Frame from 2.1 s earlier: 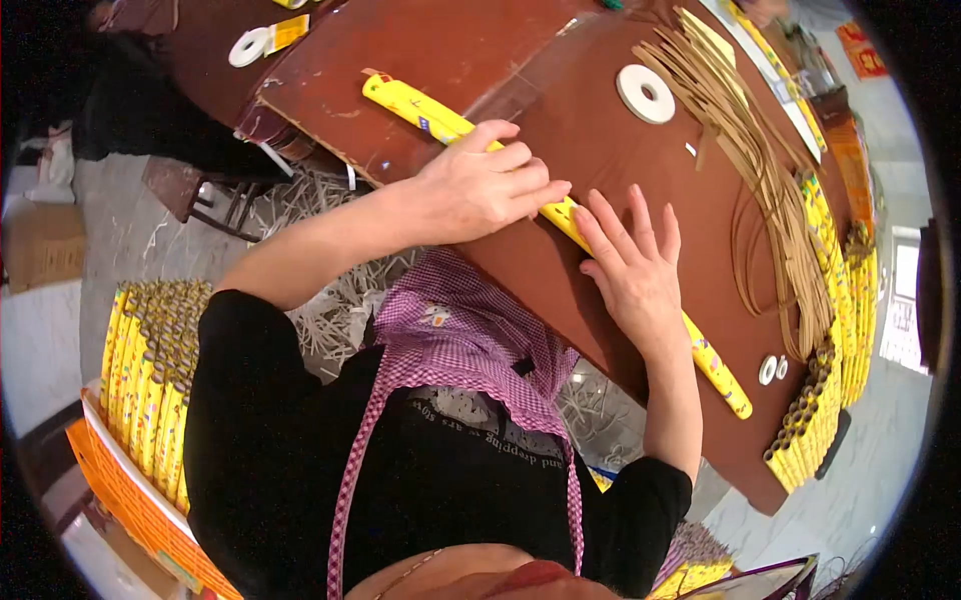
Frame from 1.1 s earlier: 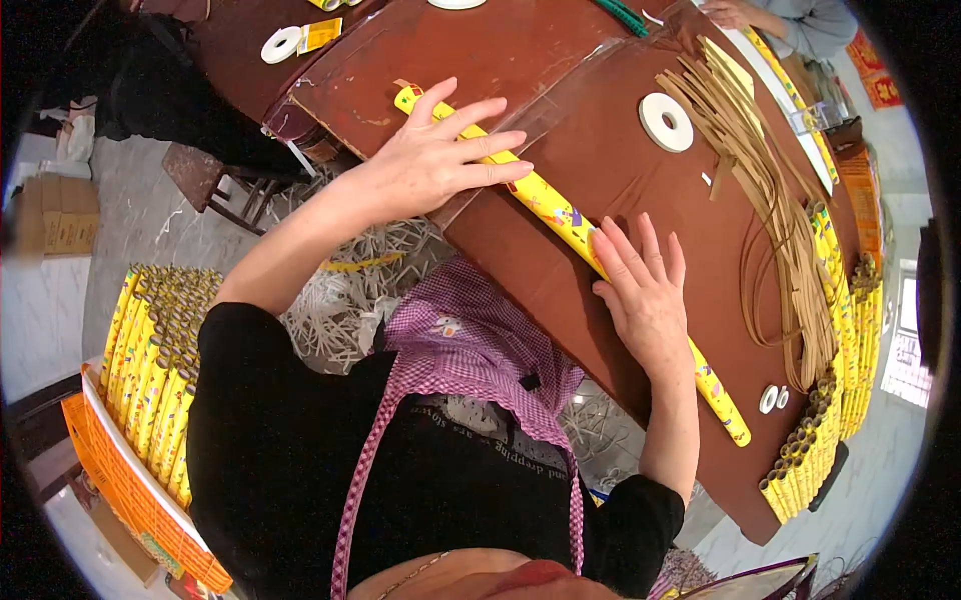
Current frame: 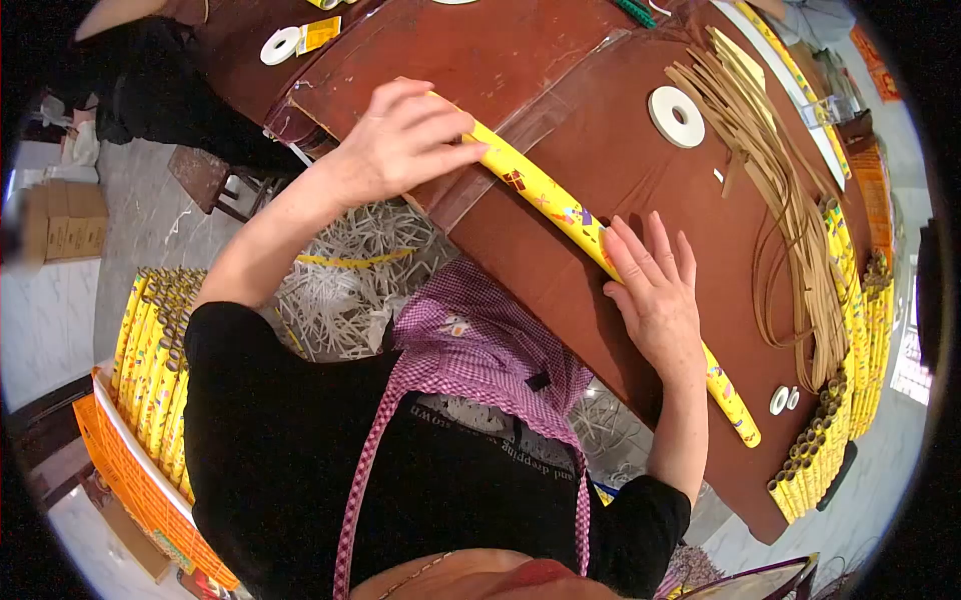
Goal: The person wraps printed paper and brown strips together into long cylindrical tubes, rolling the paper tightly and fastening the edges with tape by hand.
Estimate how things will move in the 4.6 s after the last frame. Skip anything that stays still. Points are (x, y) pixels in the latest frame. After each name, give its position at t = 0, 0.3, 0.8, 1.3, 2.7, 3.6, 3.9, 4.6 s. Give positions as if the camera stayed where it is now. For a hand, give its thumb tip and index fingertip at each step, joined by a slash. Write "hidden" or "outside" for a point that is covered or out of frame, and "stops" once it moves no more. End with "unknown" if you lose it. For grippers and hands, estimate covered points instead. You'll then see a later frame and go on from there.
long yellow printed paper tube: (601, 244) (590, 236) (590, 236) (610, 247) (644, 281) (642, 266) stops
left hand: (448, 155)/(480, 144) (392, 71)/(381, 45) (442, 98)/(407, 56) (459, 109)/(442, 64) (531, 201)/(550, 174) (532, 193)/(574, 123) (531, 194)/(572, 127) (526, 198)/(569, 135)
right hand: (612, 285)/(607, 233) (611, 287)/(605, 234) (612, 285)/(606, 235) (633, 299)/(629, 249) (565, 233)/(564, 181) (564, 227)/(548, 176) (567, 230)/(543, 184) (572, 239)/(544, 209)

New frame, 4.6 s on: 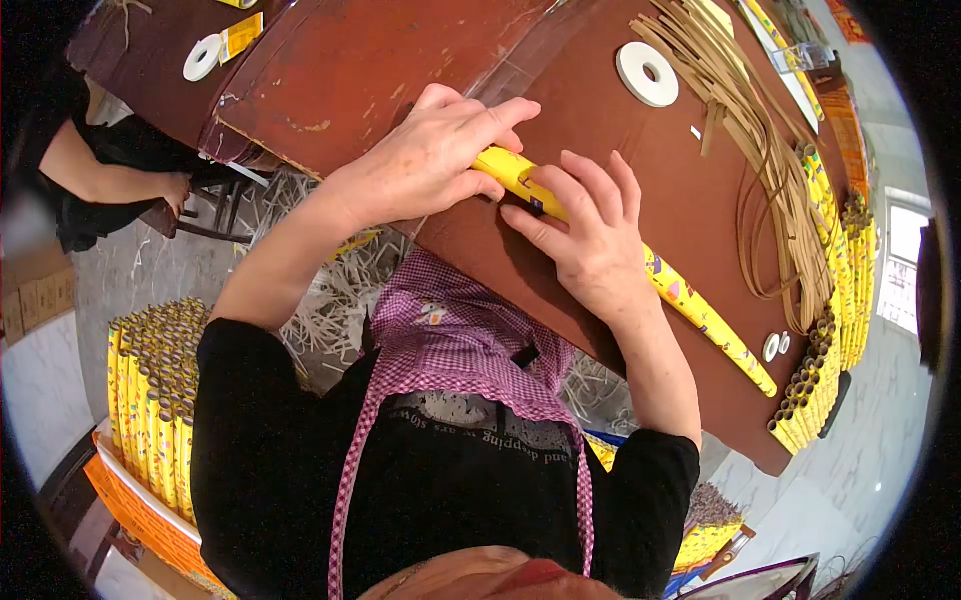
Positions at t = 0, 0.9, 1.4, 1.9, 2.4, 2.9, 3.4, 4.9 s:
long yellow printed paper tube: (637, 252) (648, 264) (653, 261) (657, 265) (655, 265) (652, 264) (664, 273) (652, 269)
left hand: (493, 187)/(535, 113) (479, 150)/(498, 109) (481, 194)/(509, 174) (503, 190)/(526, 163) (463, 141)/(461, 107) (477, 145)/(489, 97) (483, 135)/(495, 94) (478, 132)/(492, 96)
right hand: (550, 226)/(515, 199) (551, 215)/(562, 171) (552, 212)/(567, 171) (556, 210)/(573, 167) (557, 212)/(571, 166) (553, 212)/(569, 171) (555, 211)/(563, 165) (532, 209)/(527, 162)

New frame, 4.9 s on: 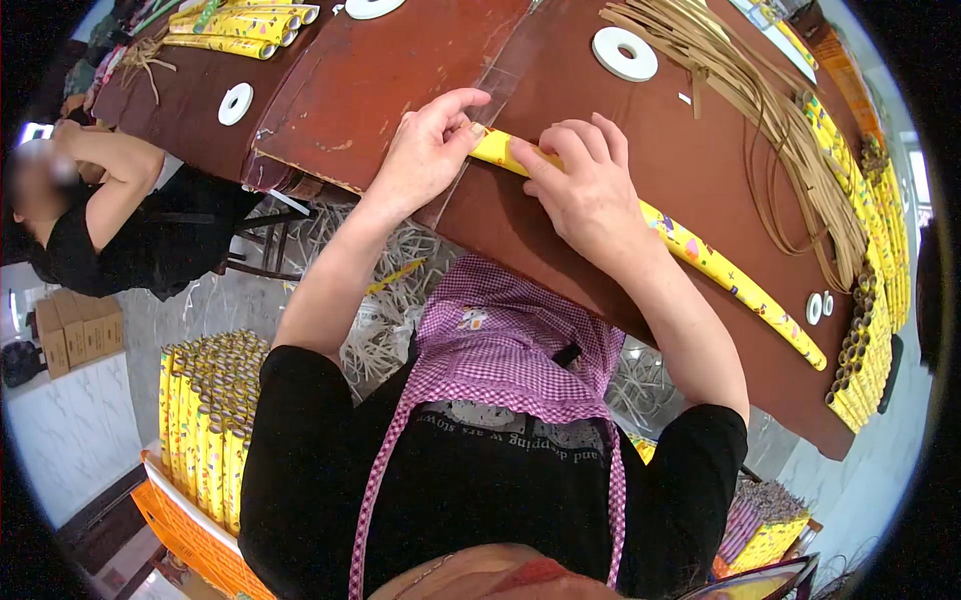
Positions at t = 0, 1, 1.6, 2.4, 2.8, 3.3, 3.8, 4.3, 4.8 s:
long yellow printed paper tube: (658, 223) (644, 208) (641, 181) (631, 184) (623, 187) (624, 190) (622, 193) (636, 204) (647, 215)
left hand: (476, 128)/(482, 97) (464, 122)/(473, 89) (488, 81)/(451, 50) (476, 96)/(445, 53) (473, 101)/(444, 59) (450, 94)/(446, 57) (417, 75)/(451, 65) (428, 87)/(447, 71) (473, 124)/(454, 69)
right hand: (536, 187)/(519, 144) (641, 227)/(636, 172) (648, 202)/(649, 145) (636, 208)/(634, 150) (623, 207)/(626, 150) (627, 209)/(628, 153) (627, 210)/(630, 156) (622, 220)/(625, 164) (627, 229)/(625, 180)

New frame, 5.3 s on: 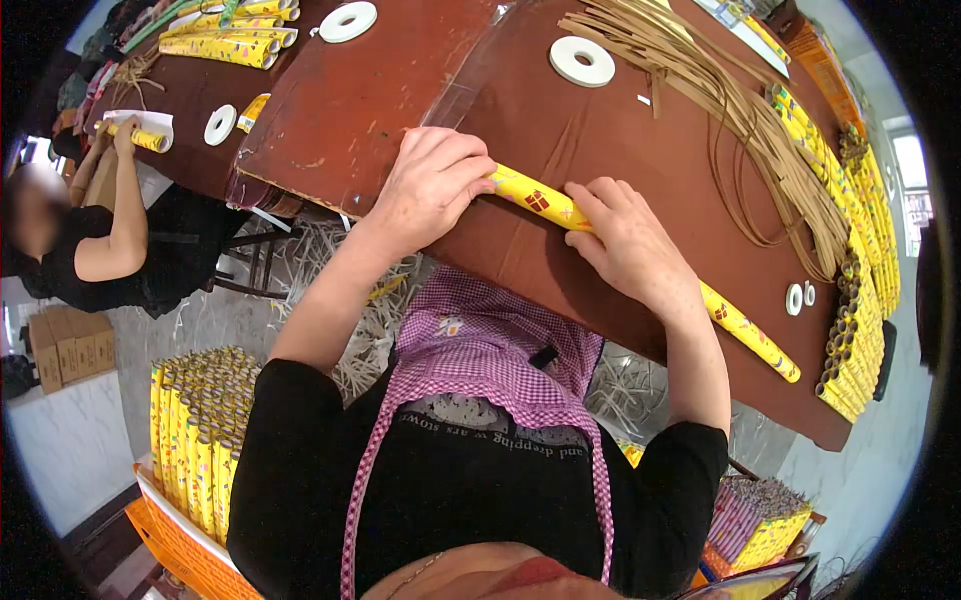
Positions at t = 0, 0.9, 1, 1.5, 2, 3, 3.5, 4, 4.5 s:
long yellow printed paper tube: (604, 228) (611, 231) (613, 230) (651, 255) (629, 241) (637, 243) (657, 260) (672, 269) (702, 294)
left hand: (488, 188)/(489, 170) (484, 185)/(498, 165) (482, 185)/(499, 169) (494, 184)/(506, 169) (494, 188)/(505, 170) (491, 184)/(511, 168) (497, 183)/(512, 167) (594, 240)/(620, 224) (592, 235)/(617, 232)
right hand: (577, 243)/(572, 193) (542, 214)/(539, 161) (536, 221)/(526, 172) (556, 230)/(555, 206) (656, 279)/(669, 241) (638, 274)/(652, 233) (633, 261)/(634, 226) (623, 272)/(636, 233) (662, 342)/(718, 300)

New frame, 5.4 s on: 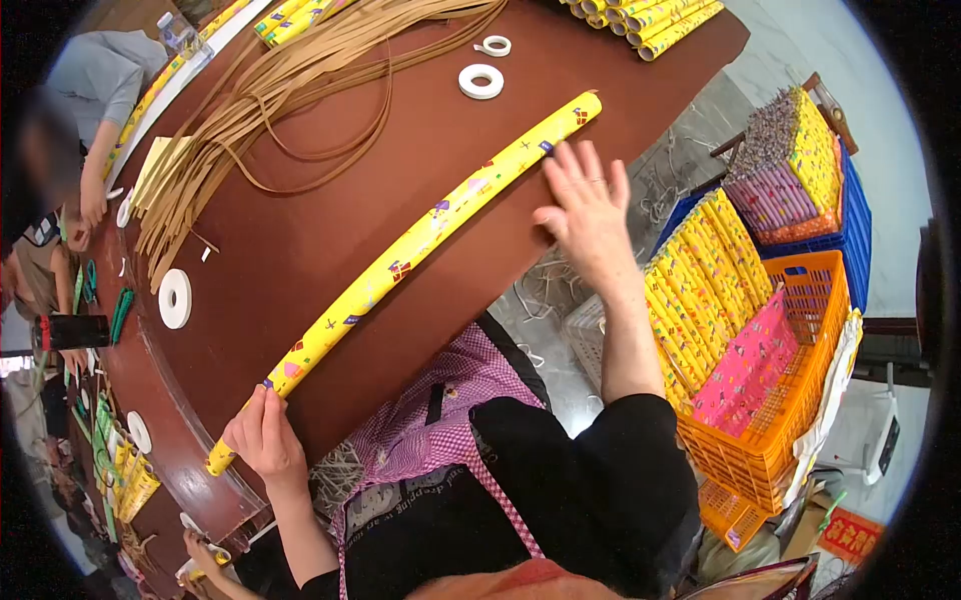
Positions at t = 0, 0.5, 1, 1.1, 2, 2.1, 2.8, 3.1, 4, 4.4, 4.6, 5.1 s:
long yellow printed paper tube: (387, 270) (395, 269) (395, 266) (393, 267) (305, 332) (302, 334) (314, 303) (384, 229) outside outside outside outside
left hand: (277, 405)/(270, 391) (279, 405)/(273, 393) (278, 405)/(271, 393) (277, 403)/(271, 392) (264, 394)/(254, 378) (264, 396)/(243, 379) (260, 417)/(225, 385) (246, 438)/(220, 410) (422, 4)/(397, 21) outside outside outside
right hand: (534, 212)/(551, 159) (524, 189)/(546, 133) (563, 161)/(575, 121) (572, 146)/(595, 109) (400, 290)/(354, 245) (398, 267)/(362, 236) (405, 248)/(371, 218) (419, 230)/(389, 211) (496, 104)/(489, 69) (484, 70)/(476, 50) (497, 77)/(486, 56) (499, 80)/(487, 58)

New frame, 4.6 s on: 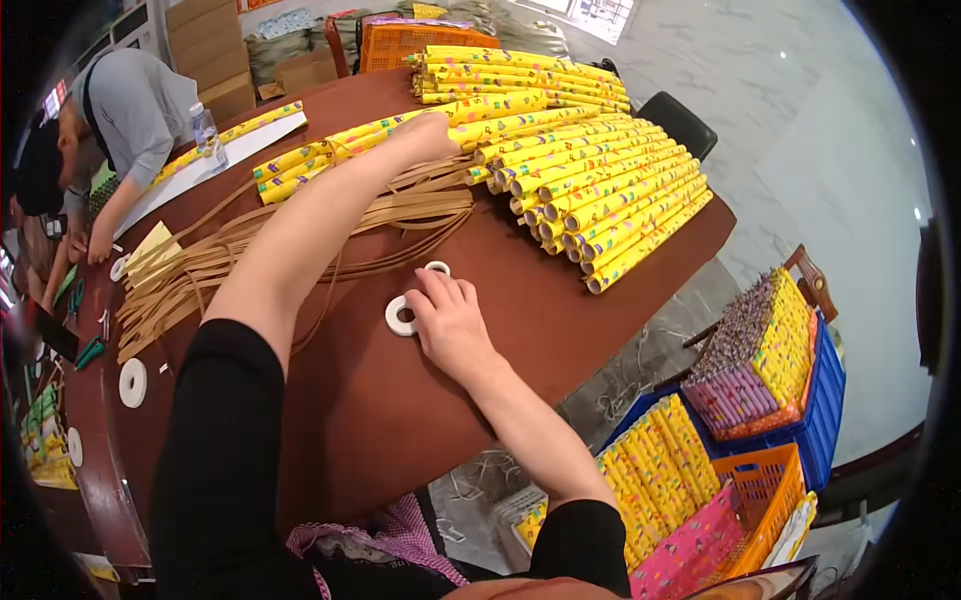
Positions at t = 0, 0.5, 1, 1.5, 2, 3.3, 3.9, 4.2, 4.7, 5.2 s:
long yellow printed paper tube: (483, 130) (514, 127) (465, 143) hidden hidden hidden hidden hidden hidden hidden
left hand: (452, 147)/(438, 137) (501, 136)/(492, 124) (481, 187)/(477, 185) (237, 597)/(249, 573) unknown
right hand: (420, 316)/(412, 294) (422, 317)/(415, 294) (422, 312)/(409, 299) (423, 297)/(417, 290) (424, 301)/(405, 286) (420, 399)/(413, 390) (420, 402)/(411, 392) (420, 401)/(412, 393) (420, 406)/(406, 398) (421, 407)/(407, 400)

